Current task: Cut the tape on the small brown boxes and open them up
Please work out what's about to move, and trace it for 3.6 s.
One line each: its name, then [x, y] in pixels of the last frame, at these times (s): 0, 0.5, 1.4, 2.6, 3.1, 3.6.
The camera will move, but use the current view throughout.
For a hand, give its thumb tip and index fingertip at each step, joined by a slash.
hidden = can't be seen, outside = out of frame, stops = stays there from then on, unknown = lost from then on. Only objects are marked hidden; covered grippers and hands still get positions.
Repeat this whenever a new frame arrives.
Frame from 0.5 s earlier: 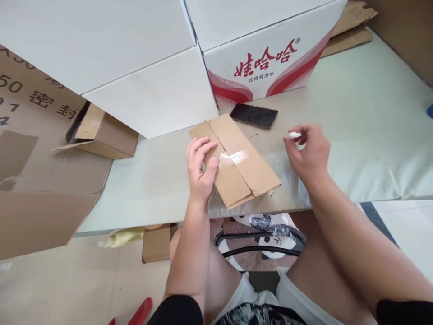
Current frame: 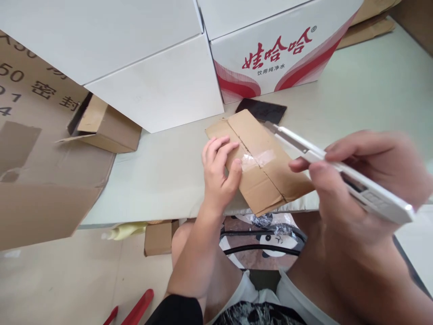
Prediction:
white utility knife: [308, 150] [312, 183] [302, 192] [319, 197] [326, 200] [372, 138]

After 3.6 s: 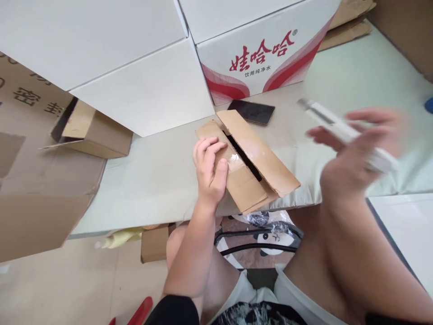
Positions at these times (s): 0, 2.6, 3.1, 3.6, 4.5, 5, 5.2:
small brown cardboard box: [246, 160] hidden hidden [232, 173] [218, 158] [228, 164] [234, 159]
white utility knife: [348, 135] [292, 143] stops
right hand: [364, 127]/[314, 128] [308, 137]/[317, 124] [272, 149]/[275, 129] [271, 145]/[270, 142] [292, 138]/[291, 133] [280, 156]/[274, 149] [291, 171]/[280, 165]

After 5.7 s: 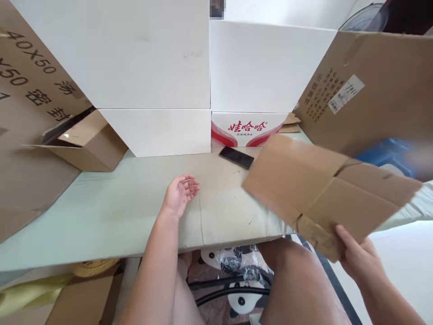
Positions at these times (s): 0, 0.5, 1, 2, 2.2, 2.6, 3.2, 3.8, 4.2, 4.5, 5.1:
small brown cardboard box: [325, 194] [326, 96] [292, 128] stops
small brown cardboard box: [91, 143] [91, 143] [91, 143] [129, 191] [179, 224] [204, 199] [205, 192] [190, 182] [215, 164] [224, 178] [212, 187]
left hand: [186, 178]/[192, 178] [193, 173]/[196, 177] [169, 178]/[174, 182] [20, 210]/[31, 217] [121, 178]/[124, 176] [158, 175]/[158, 159] [184, 174]/[181, 164] [153, 169]/[161, 167] [195, 175]/[214, 191] [194, 175]/[191, 176] [207, 186]/[208, 176]
right hand: [332, 222]/[330, 220] [296, 128]/[295, 136] [208, 167]/[209, 169] [160, 224]/[135, 233] [213, 258]/[196, 274] [234, 221]/[231, 226] [238, 204]/[237, 187] [242, 185]/[237, 174] [239, 196]/[236, 175] [221, 217]/[213, 209] [260, 187]/[263, 180]

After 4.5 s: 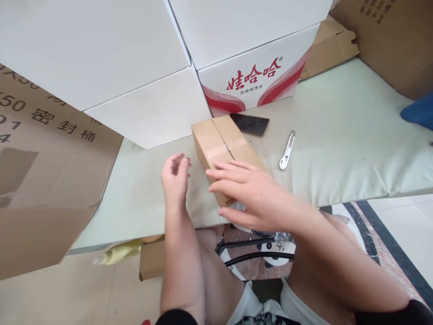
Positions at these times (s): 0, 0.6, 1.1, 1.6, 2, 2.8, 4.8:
small brown cardboard box: [227, 155] [218, 166] [235, 172] [246, 175] [246, 175] [240, 175] [200, 199]
white utility knife: [287, 150] [288, 150] [295, 137] [306, 177] [301, 181] [277, 194] [260, 158]
left hand: [190, 160]/[191, 160] [204, 171]/[206, 157] [219, 180]/[231, 164] [239, 186]/[232, 156] [239, 186]/[231, 162] [236, 186]/[240, 174] [176, 195]/[178, 201]
right hand: [219, 208]/[210, 198] [277, 156]/[282, 145] [294, 150]/[290, 128] [276, 158]/[267, 169] [251, 166]/[255, 165] [247, 181]/[244, 172] [271, 149]/[268, 146]

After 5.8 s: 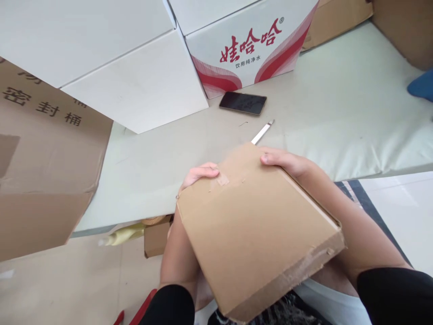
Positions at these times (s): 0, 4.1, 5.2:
small brown cardboard box: [257, 230] hidden [200, 142]
right hand: [253, 157]/[248, 166] [272, 127]/[268, 119] [244, 155]/[240, 152]

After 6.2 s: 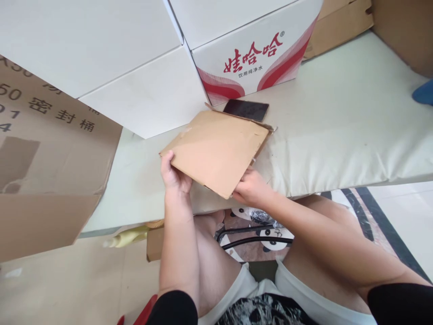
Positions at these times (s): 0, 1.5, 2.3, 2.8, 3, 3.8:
small brown cardboard box: [218, 149] [238, 197] outside [333, 31] stops
left hand: [174, 151]/[182, 142] [174, 169]/[175, 156] [206, 146]/[213, 150] [197, 142]/[203, 147] [187, 147]/[193, 150] [117, 189]/[124, 185]
right hand: [226, 184]/[223, 187] [284, 198]/[279, 191] [410, 48]/[423, 47] unknown

